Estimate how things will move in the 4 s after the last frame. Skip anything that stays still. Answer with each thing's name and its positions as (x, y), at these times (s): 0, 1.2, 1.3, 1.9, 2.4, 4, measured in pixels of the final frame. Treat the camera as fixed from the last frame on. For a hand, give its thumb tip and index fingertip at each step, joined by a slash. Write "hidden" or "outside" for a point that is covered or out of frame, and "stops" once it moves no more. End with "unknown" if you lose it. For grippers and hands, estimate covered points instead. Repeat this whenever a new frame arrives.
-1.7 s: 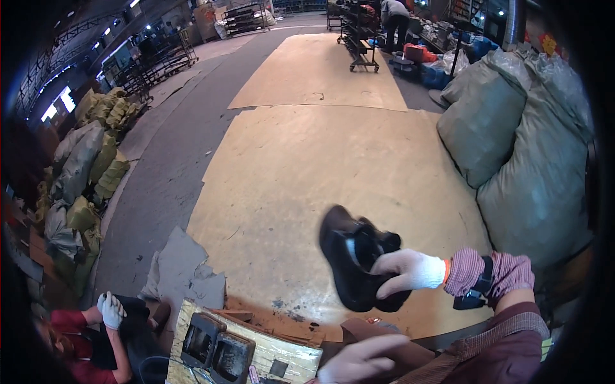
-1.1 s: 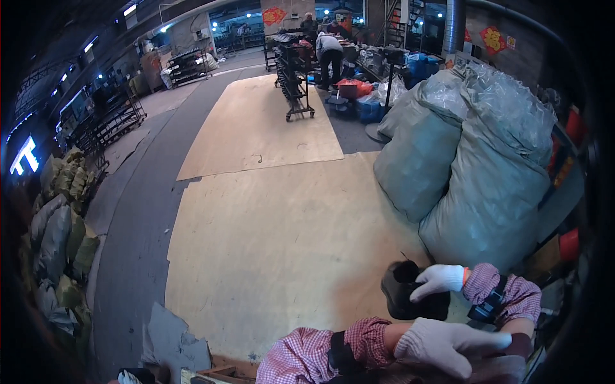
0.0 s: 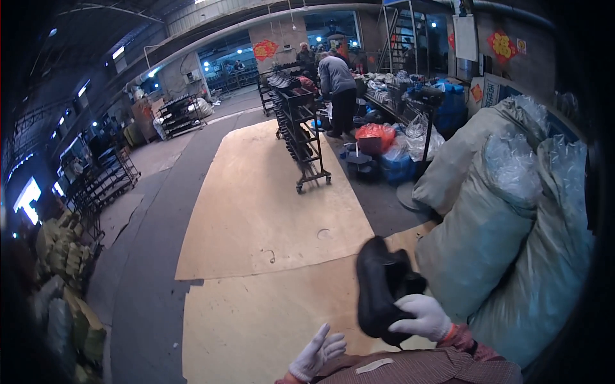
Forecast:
pair of black leather shoes: (386, 288) (319, 115) (318, 113) (300, 88) (291, 95) (285, 93)
left hand: (323, 335)/(329, 327) (291, 142)/(297, 148) (284, 141)/(289, 147) (291, 91)/(283, 97) (305, 98)/(292, 99) (303, 100)/(292, 104)
right hand: (392, 330)/(396, 314) (329, 111)/(328, 114) (329, 109)/(328, 111) (318, 87)/(316, 85) (307, 87)/(301, 87) (332, 79)/(331, 79)

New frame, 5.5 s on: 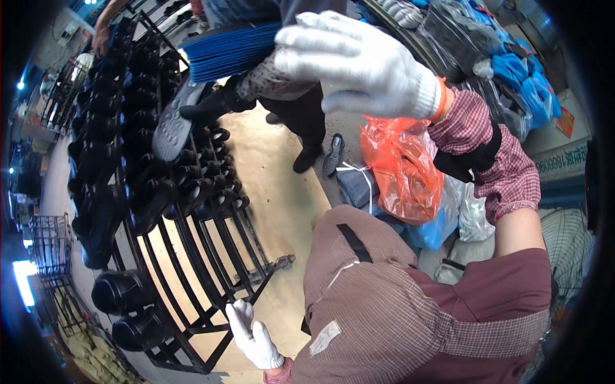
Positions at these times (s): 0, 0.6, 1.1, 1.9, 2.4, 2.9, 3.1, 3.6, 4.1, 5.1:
small stack of black and blue insoles: hidden hidden hidden hidden (117, 208) (117, 208) (171, 194) (94, 290) (129, 327) (136, 383)
left hand: (256, 319)/(228, 304) (280, 307)/(253, 290) (263, 289)/(231, 275) (257, 288)/(225, 271) (246, 281)/(210, 266) (243, 257)/(205, 245) (243, 259)/(203, 249) (222, 293)/(190, 278) (172, 338)/(171, 270) (161, 373)/(147, 357)
right hand: (336, 70)/(309, 27) (388, 76)/(398, 27) (264, 50)/(224, 14) (274, 91)/(227, 44) (224, 46)/outside (220, 139)/(160, 122) (209, 159)/(162, 156) (154, 216)/(139, 204) (193, 292)/(137, 239) (208, 340)/(155, 353)

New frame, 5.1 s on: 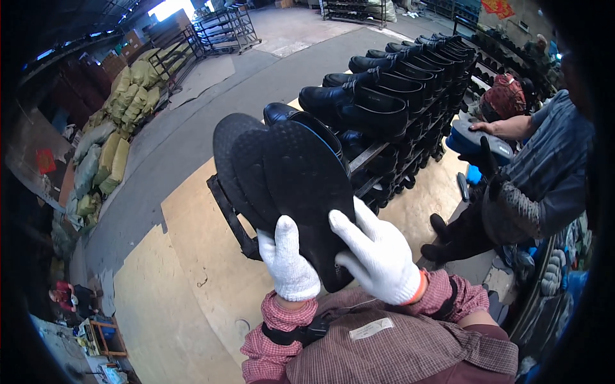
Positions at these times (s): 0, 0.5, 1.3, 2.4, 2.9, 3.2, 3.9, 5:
small stack of black and blue insoles: (288, 192) (275, 182) (375, 169) (296, 225) (306, 231) (323, 229) (335, 225) (294, 229)
black and blue insole: hidden hidden (335, 140) (320, 145) stops
left hand: (287, 217)/(281, 191) (292, 203)/(277, 179) (372, 203)/(368, 178) (268, 238)/(305, 217) (261, 239)/(313, 202) (269, 236)/(307, 204) (293, 234)/(328, 212) (316, 229)/(317, 207)
right hand: (348, 260)/(336, 216) (334, 252)/(331, 172) (326, 149)/(338, 149) (341, 248)/(326, 186) (350, 254)/(344, 206) (341, 257)/(333, 216) (368, 262)/(343, 208) (266, 169)/(268, 164)

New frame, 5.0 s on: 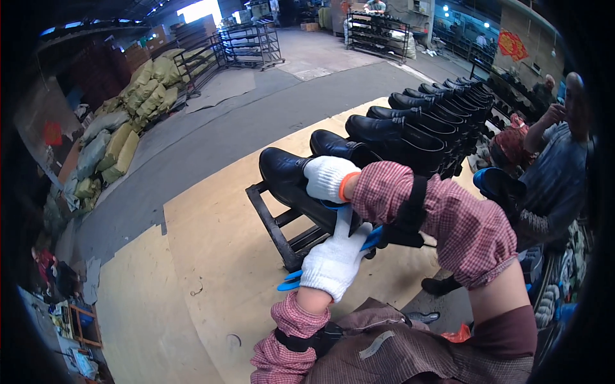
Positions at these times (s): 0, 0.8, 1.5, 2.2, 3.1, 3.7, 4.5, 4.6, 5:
small stack of black and blue insoles: (360, 245) (357, 262) (441, 201) (450, 178) (457, 147) (463, 152) (461, 167) (462, 167) (458, 171)
black and blue insole: hidden hidden hidden hidden (474, 121) (438, 139) (413, 142) stops
left hand: (362, 249)/(364, 229) (352, 284)/(350, 257) (433, 224)/(432, 196) (464, 214)/(445, 187) (453, 160)/(451, 149) (454, 168)/(453, 155) (449, 178)/(452, 161) (449, 179)/(451, 162) (447, 182)/(448, 165)
right hand: (318, 186)/(316, 181) (331, 164)/(326, 156) (438, 273)/(446, 212) (446, 246)/(463, 190) (494, 124)/(479, 120) (448, 134)/(444, 137) (428, 146)/(416, 143) (425, 144)/(414, 140) (414, 126)/(407, 121)

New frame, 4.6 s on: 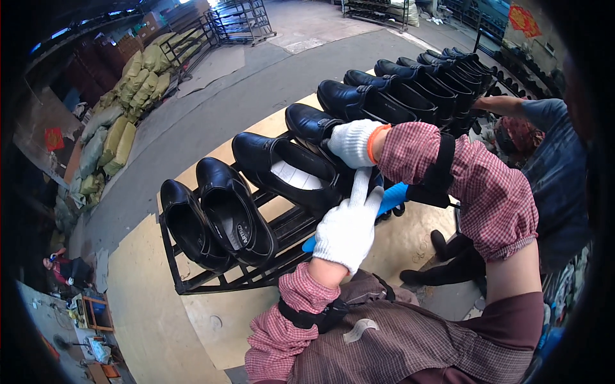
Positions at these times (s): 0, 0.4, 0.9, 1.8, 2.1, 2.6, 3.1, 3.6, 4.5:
small stack of black and blue insoles: (386, 201) (376, 207) (375, 199) (312, 194) (329, 131) (295, 188) (296, 179) stops
left hand: (365, 215)/(374, 190) (361, 220)/(366, 196) (349, 229)/(357, 204) (296, 208)/(301, 182) (330, 209)/(309, 176) (345, 219)/(322, 197) (334, 221)/(321, 195) (314, 249)/(309, 226) (351, 280)/(353, 261)
right hand: (347, 156)/(336, 149) (323, 135)/(319, 128) (388, 112)/(383, 83) (354, 260)/(340, 209) (374, 205)/(351, 148) (298, 183)/(301, 177) (301, 175)/(291, 172) (360, 266)/(349, 247) (474, 219)/(486, 182)

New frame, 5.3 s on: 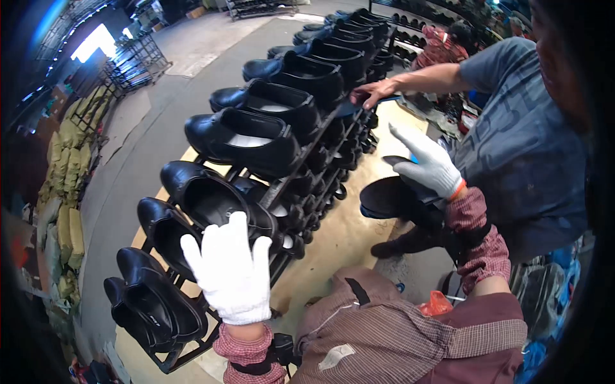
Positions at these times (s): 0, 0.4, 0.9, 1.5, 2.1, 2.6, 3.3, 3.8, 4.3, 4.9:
black and blue insole: (404, 161) (371, 170) (387, 213) (349, 220) (295, 125) (273, 150) (258, 145) stops
thick stack of black and blue insoles: hidden hidden hidden hidden hidden hidden (399, 199) (393, 239) (370, 253) (354, 250)
left hand: (267, 245)/(245, 217) (291, 262)/(270, 235) (329, 269)/(318, 241) (300, 223)/(299, 200) (314, 153)/(273, 135) (302, 173)/(283, 161) (335, 226)/(323, 199) (373, 265)/(355, 252) (332, 241)/(349, 236) (303, 251)/(326, 223)
right hand: (400, 172)/(396, 128) (398, 190)/(383, 149) (399, 219)/(388, 189) (378, 249)/(373, 205) (318, 130)/(297, 116) (240, 146)/(240, 140) (361, 137)/(349, 121) (402, 223)/(396, 215) (390, 246)/(375, 232) (381, 243)/(367, 214)

